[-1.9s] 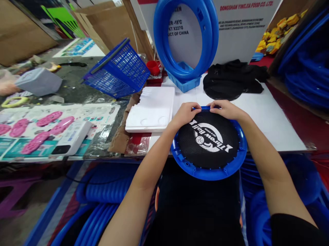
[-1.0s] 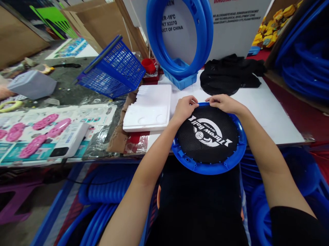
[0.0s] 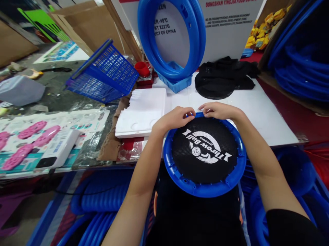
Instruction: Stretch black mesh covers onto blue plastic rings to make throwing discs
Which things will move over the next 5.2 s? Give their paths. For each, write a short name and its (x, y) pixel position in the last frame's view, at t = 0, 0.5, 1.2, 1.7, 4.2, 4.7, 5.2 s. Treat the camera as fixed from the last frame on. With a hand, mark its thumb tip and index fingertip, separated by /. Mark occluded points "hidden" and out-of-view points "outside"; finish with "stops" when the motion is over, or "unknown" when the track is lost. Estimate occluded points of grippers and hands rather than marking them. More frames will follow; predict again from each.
blue ring with black Throw Ball mesh: (205, 153) (205, 153) (204, 152) (203, 152) hidden (206, 140) (204, 141)
right hand: (207, 117)/(207, 118) (200, 117)/(198, 118) (199, 116)/(198, 117) (199, 115)/(198, 116) unknown

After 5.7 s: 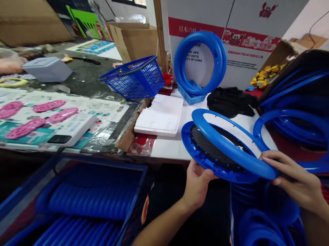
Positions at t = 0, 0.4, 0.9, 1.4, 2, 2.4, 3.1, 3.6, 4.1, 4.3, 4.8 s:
blue ring with black Throw Ball mesh: (220, 153) (226, 148) (223, 148) (225, 150) (228, 151) (224, 152) (220, 151) (219, 151) (220, 151) (223, 147) (227, 148)
blue plastic cover ring: (232, 143) (231, 140) (225, 145) (227, 147) (230, 149) (224, 152) (220, 151) (219, 151) (220, 151) (223, 147) (229, 143)
left hand: (212, 170)/(209, 157) (243, 185)/(214, 145) (250, 179)/(223, 150) (244, 178)/(227, 152) (247, 183)/(230, 155) (229, 189)/(223, 174) (213, 172)/(209, 175) (211, 172)/(206, 176) (211, 170)/(207, 173) (223, 177)/(218, 171) (253, 180)/(239, 158)
right hand: (273, 177)/(266, 159) (272, 175)/(265, 154) (249, 178)/(244, 157) (256, 183)/(247, 161) (258, 187)/(250, 166) (243, 192)/(235, 179) (223, 192)/(212, 185) (225, 193)/(212, 184) (226, 192)/(213, 183) (230, 185)/(223, 175) (258, 175)/(256, 161)

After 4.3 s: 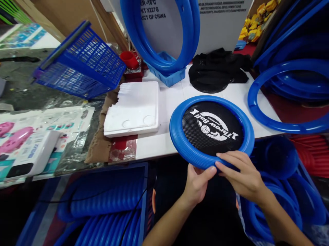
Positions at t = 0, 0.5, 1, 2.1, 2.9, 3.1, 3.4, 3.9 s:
blue ring with black Throw Ball mesh: (212, 131) (210, 138) (206, 141) (210, 135) (211, 132) (202, 138) (202, 143) (201, 143)
blue plastic cover ring: (212, 131) (212, 132) (206, 137) (210, 133) (211, 132) (202, 138) (202, 143) (201, 143)
left hand: (215, 167)/(210, 159) (246, 174)/(228, 147) (258, 180)/(236, 149) (236, 168)/(226, 148) (212, 156)/(208, 154) (201, 162)/(195, 157) (197, 172)/(189, 162) (194, 174)/(188, 166)
right hand: (225, 170)/(215, 164) (253, 164)/(247, 153) (252, 170)/(246, 159) (242, 167)/(230, 158) (224, 170)/(212, 163) (238, 153)/(248, 140) (242, 155)/(235, 151) (240, 152)/(236, 148)

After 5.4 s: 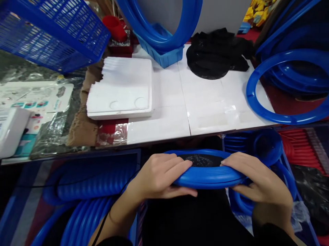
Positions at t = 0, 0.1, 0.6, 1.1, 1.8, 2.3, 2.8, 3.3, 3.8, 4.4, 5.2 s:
blue ring with black Throw Ball mesh: (205, 167) (204, 169) (203, 170) (203, 165) (204, 168) (206, 168) (205, 166) (212, 159) (209, 160) (210, 161) (222, 153)
blue plastic cover ring: (205, 167) (204, 169) (203, 169) (203, 163) (204, 167) (206, 166) (205, 166) (212, 158) (209, 158) (210, 159) (222, 151)
left hand: (199, 196)/(195, 164) (199, 193)/(192, 169) (195, 190)/(197, 160) (182, 179)/(189, 156) (194, 183)/(202, 162) (195, 185)/(203, 157) (193, 184)/(198, 163) (196, 170)/(200, 148) (199, 170)/(204, 148) (198, 170)/(206, 149) (206, 164)/(216, 144)
right hand: (231, 180)/(222, 162) (229, 181)/(221, 166) (215, 181)/(212, 167) (224, 169)/(220, 163) (211, 181)/(208, 162) (218, 177)/(215, 159) (220, 180)/(221, 157) (227, 172)/(227, 151) (219, 169)/(220, 151) (222, 166)/(219, 151) (235, 159)/(237, 145)

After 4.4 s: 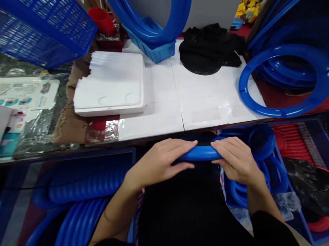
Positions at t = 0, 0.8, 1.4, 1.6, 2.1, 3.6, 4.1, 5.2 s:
blue ring with black Throw Ball mesh: (202, 154) (213, 146) (204, 147) (207, 150) (206, 152) (195, 139) (205, 141) (199, 133)
blue plastic cover ring: (202, 152) (213, 144) (204, 145) (207, 148) (206, 150) (195, 137) (205, 139) (199, 133)
left hand: (190, 164)/(198, 142) (197, 157)/(206, 136) (174, 156)/(177, 138) (199, 164)/(206, 143) (199, 161)/(205, 146) (166, 148)/(169, 134) (195, 151)/(201, 133) (160, 112)/(161, 109)
right hand: (214, 159)/(210, 144) (226, 152)/(228, 138) (226, 152)/(226, 137) (216, 158)/(215, 141) (213, 160)/(212, 143) (221, 141)/(222, 126) (217, 146)/(219, 130) (232, 120)/(230, 112)

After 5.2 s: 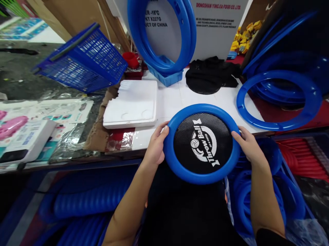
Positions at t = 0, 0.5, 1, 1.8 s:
blue ring with black Throw Ball mesh: (202, 143) (200, 143) (209, 156) (197, 156)
blue plastic cover ring: (202, 143) (200, 143) (209, 156) (197, 156)
left hand: (169, 125)/(170, 122) (174, 137)/(173, 131) (184, 178)/(187, 158) (158, 134)/(168, 133)
right hand: (231, 132)/(230, 126) (235, 135)/(231, 131) (242, 149)/(239, 141) (238, 135)/(231, 126)

